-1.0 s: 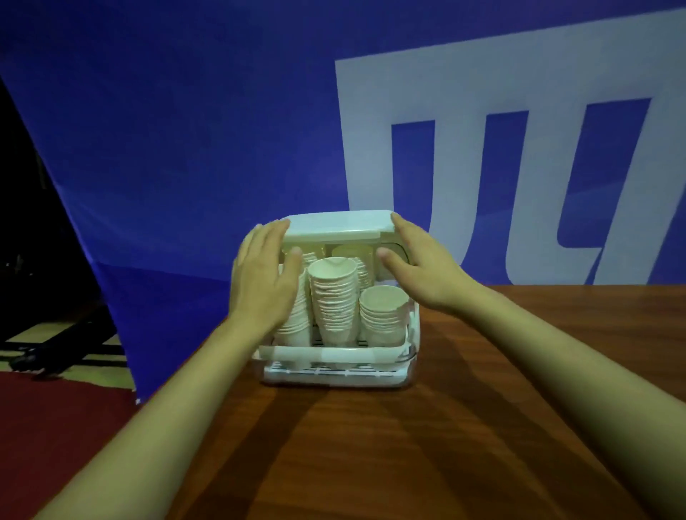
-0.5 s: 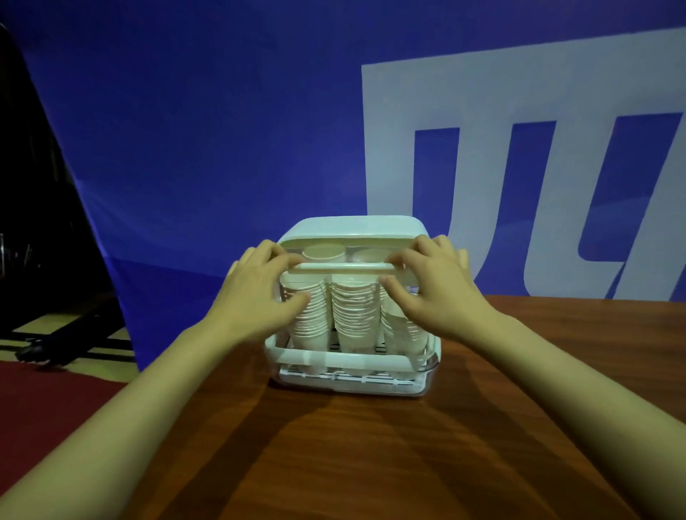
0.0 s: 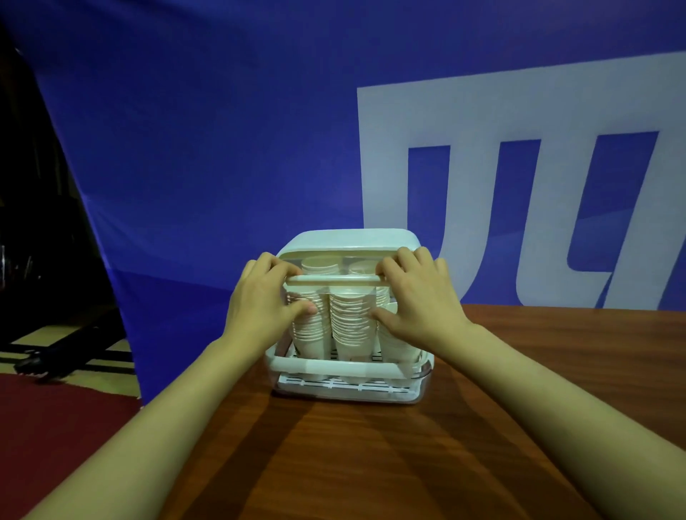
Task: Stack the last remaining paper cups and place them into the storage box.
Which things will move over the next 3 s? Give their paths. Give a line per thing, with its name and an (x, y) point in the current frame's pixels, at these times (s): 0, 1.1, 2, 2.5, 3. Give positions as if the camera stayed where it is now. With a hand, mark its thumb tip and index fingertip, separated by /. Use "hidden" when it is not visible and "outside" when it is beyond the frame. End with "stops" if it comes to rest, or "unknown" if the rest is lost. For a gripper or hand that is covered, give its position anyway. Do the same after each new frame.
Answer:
transparent storage box lid with white handle: (339, 269) (341, 279) (343, 279) (343, 279) (349, 292)
left hand: (316, 303)/(299, 272) (308, 329)/(292, 291) (303, 331)/(295, 297) (307, 311)/(296, 301) (314, 356)/(307, 338)
right hand: (367, 310)/(383, 279) (365, 324)/(379, 296) (362, 320)/(383, 293) (364, 318)/(380, 292) (379, 354)/(389, 334)

